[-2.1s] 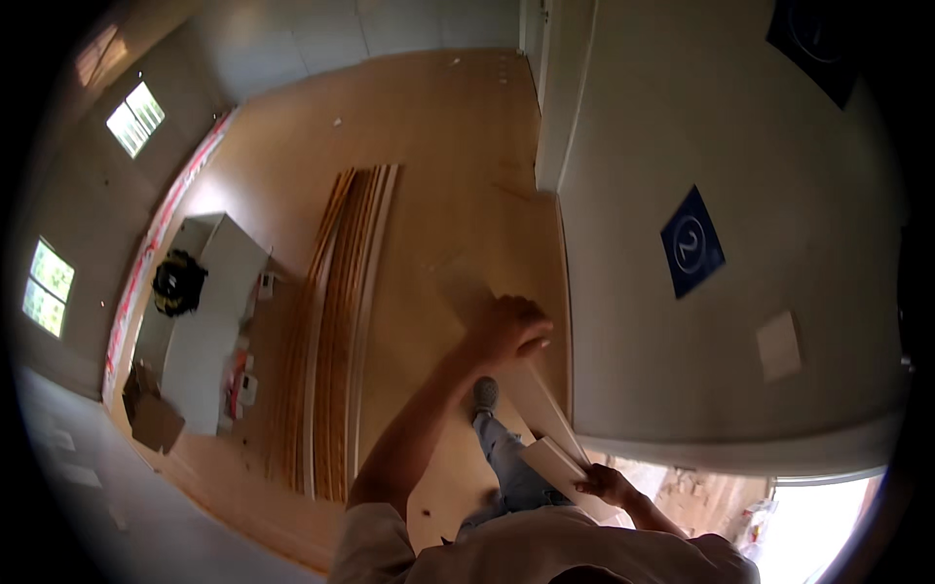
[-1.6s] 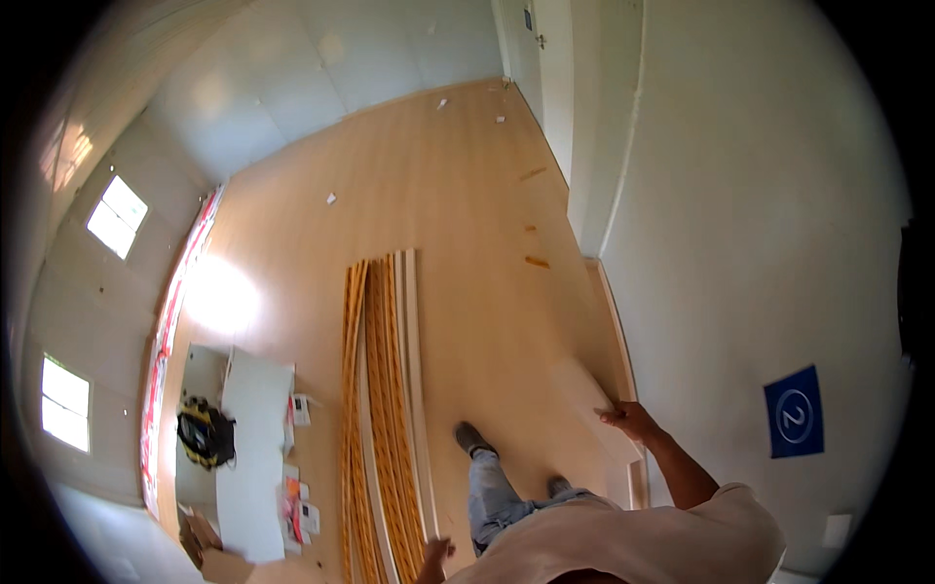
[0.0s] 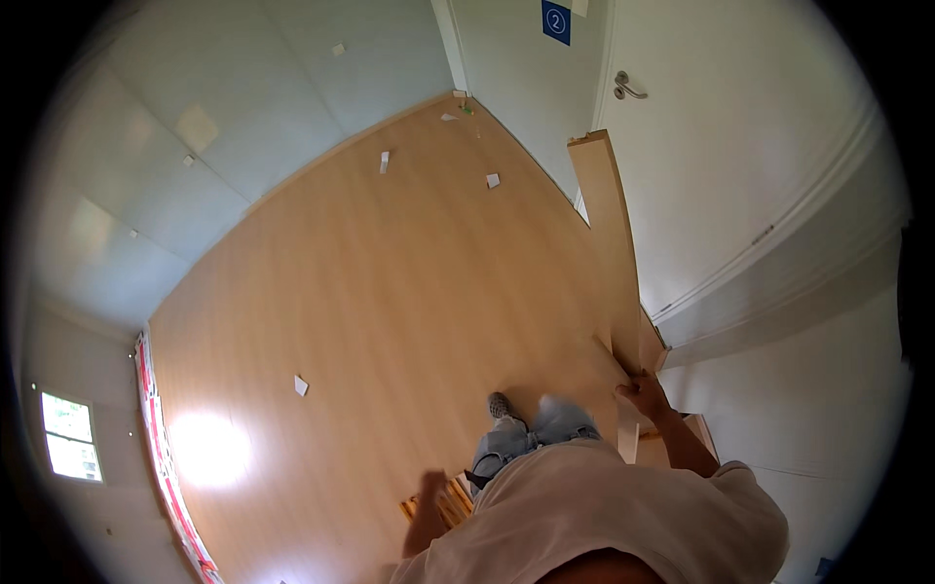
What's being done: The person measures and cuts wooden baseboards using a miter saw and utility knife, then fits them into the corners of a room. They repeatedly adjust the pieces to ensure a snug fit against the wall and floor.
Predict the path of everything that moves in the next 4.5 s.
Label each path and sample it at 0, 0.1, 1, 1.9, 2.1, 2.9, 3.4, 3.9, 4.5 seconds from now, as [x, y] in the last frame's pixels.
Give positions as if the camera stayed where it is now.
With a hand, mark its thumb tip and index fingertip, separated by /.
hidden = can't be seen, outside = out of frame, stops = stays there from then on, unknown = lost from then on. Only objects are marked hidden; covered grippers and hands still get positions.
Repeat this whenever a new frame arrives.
long wooden baseboard: [625, 314] [611, 305] [534, 176] [470, 105] [478, 107] [506, 130] [528, 156] [532, 171] [528, 155]
medium baseboard piece with yellow backing: [625, 374] [609, 357] [520, 183] [469, 135] [471, 127] [501, 136] [515, 146] [503, 166] [503, 166]
left hand: [446, 476]/[446, 480] [419, 420]/[418, 424] [401, 329]/[404, 335] [453, 74]/[460, 72] [467, 80]/[472, 80] [487, 114]/[489, 112] stops
right hand: [621, 388]/[636, 393] [609, 375]/[626, 379] [527, 197]/[538, 202] [473, 143]/[480, 148] [476, 133]/[481, 138] [505, 143]/[511, 144] [510, 146]/[514, 149] [541, 183]/[545, 193] [553, 181]/[558, 194]

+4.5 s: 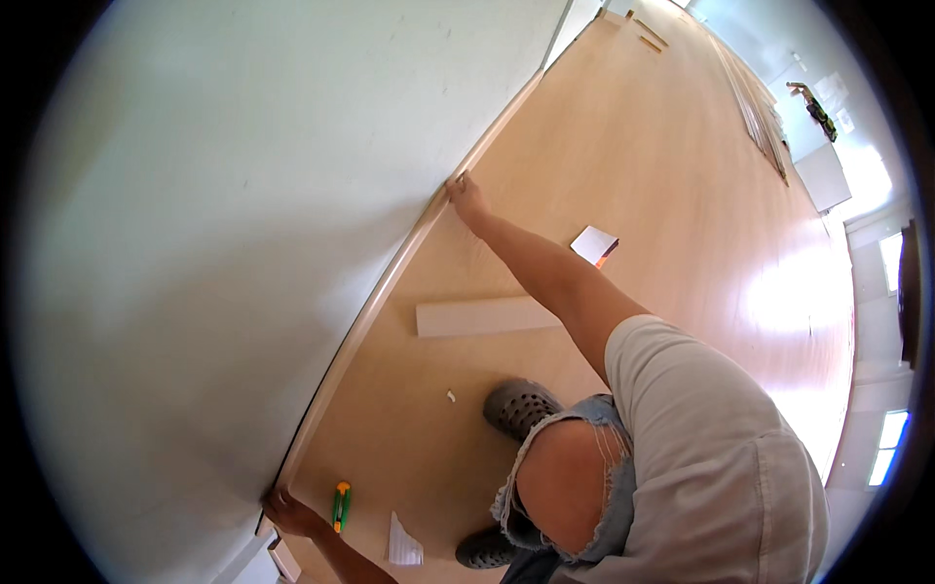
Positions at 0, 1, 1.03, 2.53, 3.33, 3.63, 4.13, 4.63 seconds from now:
long wooden baseboard: [392, 274] [336, 350] [334, 354] [316, 391] [308, 407] stops
tiny baseboard piece with yellow backing: [310, 540] [310, 540] [310, 540] [287, 526] [262, 536] stops
left hand: [279, 489]/[277, 491] [281, 455]/[269, 493] [281, 455]/[268, 493] [288, 517]/[290, 522] [272, 525]/[275, 527] [271, 524]/[274, 526] stops
right hand: [447, 181]/[464, 172] [456, 163]/[455, 164] [456, 163]/[455, 162] [394, 229]/[405, 241] [395, 236]/[409, 249] stops

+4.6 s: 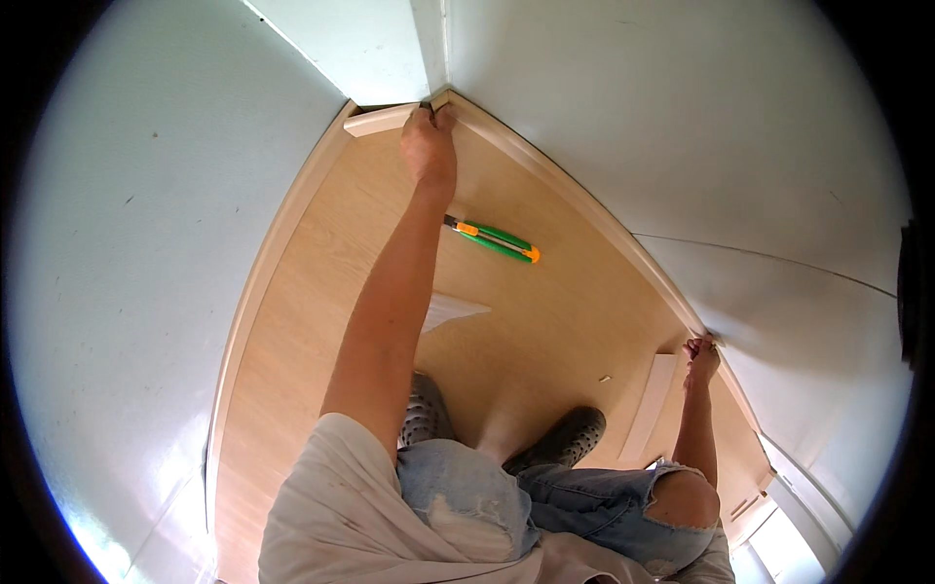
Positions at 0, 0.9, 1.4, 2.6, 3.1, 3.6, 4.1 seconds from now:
medium baseboard piece with yellow backing: [650, 406] [650, 406] [651, 402] [466, 191] [479, 179] [451, 140] [452, 139]
short baseboard piece: [380, 120] [384, 128] [359, 243] [407, 280] stops
left hand: [448, 109]/[437, 124] [382, 134]/[380, 122] [356, 244]/[362, 222] [420, 169]/[399, 146] [410, 146]/[394, 141] [424, 111]/[394, 121] [422, 110]/[391, 121]
right hand: [710, 333]/[696, 342] [702, 329]/[689, 330] [640, 408]/[661, 401] [491, 200]/[503, 197] [533, 198]/[548, 190] [508, 159]/[522, 159] [508, 157]/[521, 155]

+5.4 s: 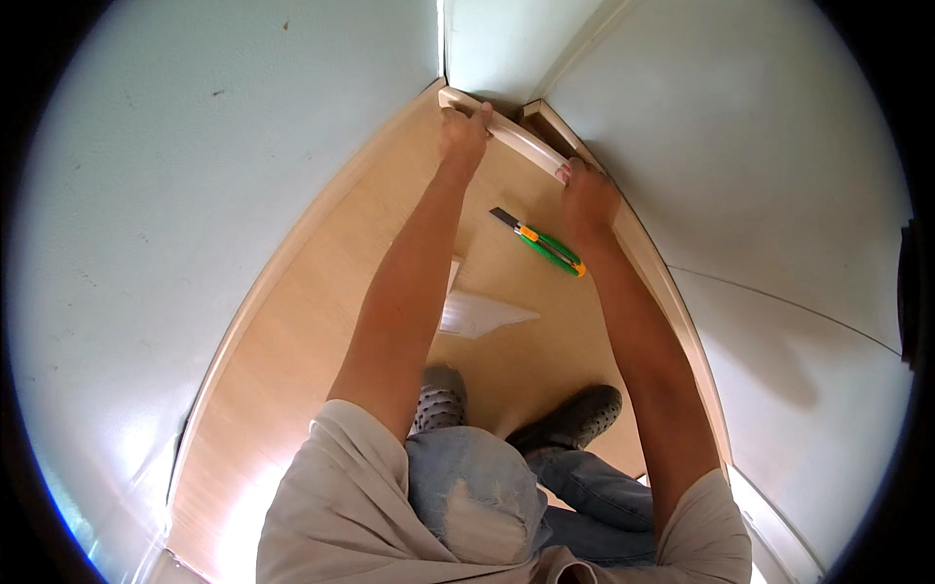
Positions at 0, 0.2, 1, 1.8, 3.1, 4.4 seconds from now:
left hand: [488, 105]/[471, 114] [489, 107]/[470, 115] [492, 107]/[472, 113] [246, 325]/[227, 330] [245, 330]/[237, 328] [293, 254]/[293, 245]
right hand: [565, 171]/[574, 174] [565, 171]/[575, 174] [529, 120]/[543, 123] [523, 113]/[538, 128] stops

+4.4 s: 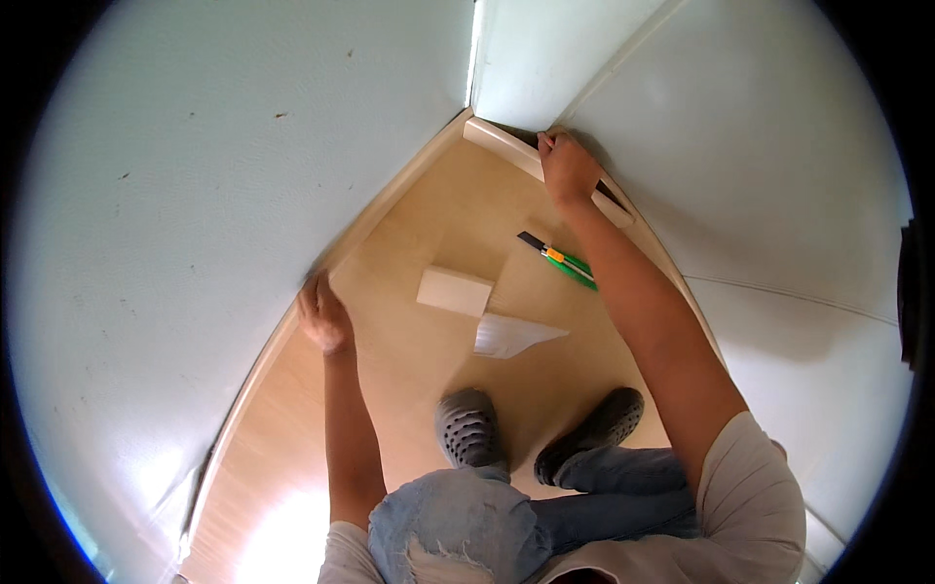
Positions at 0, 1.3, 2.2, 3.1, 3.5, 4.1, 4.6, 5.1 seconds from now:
long wooden baseboard: [678, 285] [678, 285] [697, 329] [648, 373] [643, 367] stops
medium baseboard piece with yellow backing: [538, 162] [544, 169] [552, 179] [555, 171] [554, 170] [550, 169] [557, 172] [551, 177]
short baseboard piece: [454, 291] [454, 291] [454, 291] [454, 291] [454, 291] [454, 291] [454, 291] [526, 225]
tiny baseboard piece with yellow backing: hidden [585, 182] hidden hidden hidden hidden hidden [524, 360]
long wooden baseboard: [304, 298] [327, 274] stops
left hand: [322, 284]/[323, 274] [507, 133]/[467, 139] [496, 132]/[467, 140] [501, 131]/[471, 140] [505, 133]/[476, 147] [504, 131]/[476, 143] [503, 129]/[489, 148] [501, 140]/[490, 154]
right hand: [541, 138]/[555, 152] [601, 182]/[600, 189] [676, 307]/[686, 309] [653, 382]/[662, 379] [646, 351]/[654, 346] [597, 197]/[608, 199] [503, 310]/[514, 293] [549, 241]/[553, 233]

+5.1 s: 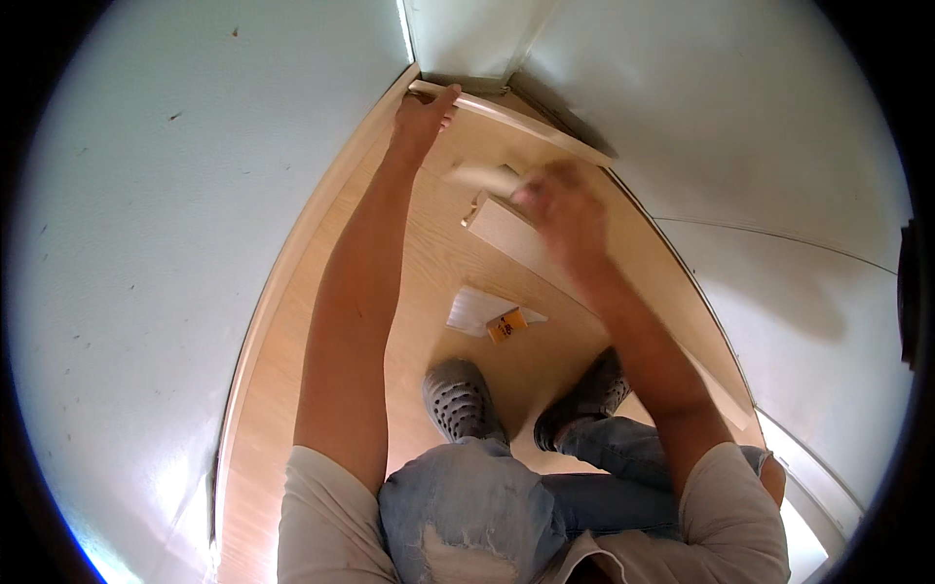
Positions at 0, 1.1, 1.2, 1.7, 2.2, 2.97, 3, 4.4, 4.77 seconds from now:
medium baseboard piece with yellow backing: [519, 123] [520, 154] [520, 154] [520, 154] [520, 154] [511, 151] [511, 153] [498, 178] [497, 180]
short baseboard piece: [486, 180] [460, 90] [464, 89] [466, 89] [467, 89] [377, 182] [378, 183] [432, 205] [433, 205]
left hand: [460, 89]/[451, 105] [450, 85]/[425, 95] [453, 82]/[428, 97] [443, 80]/[432, 107] [447, 81]/[426, 101] [380, 158]/[371, 147] [383, 159]/[375, 146] [439, 225]/[429, 193] [442, 225]/[431, 194]
right hand: [520, 194]/[525, 185] [478, 95]/[499, 100] [479, 95]/[499, 103] [488, 93]/[502, 101] [483, 92]/[499, 92] [501, 166]/[504, 142] [501, 166]/[504, 145] [495, 189]/[479, 166] [494, 191]/[480, 166]

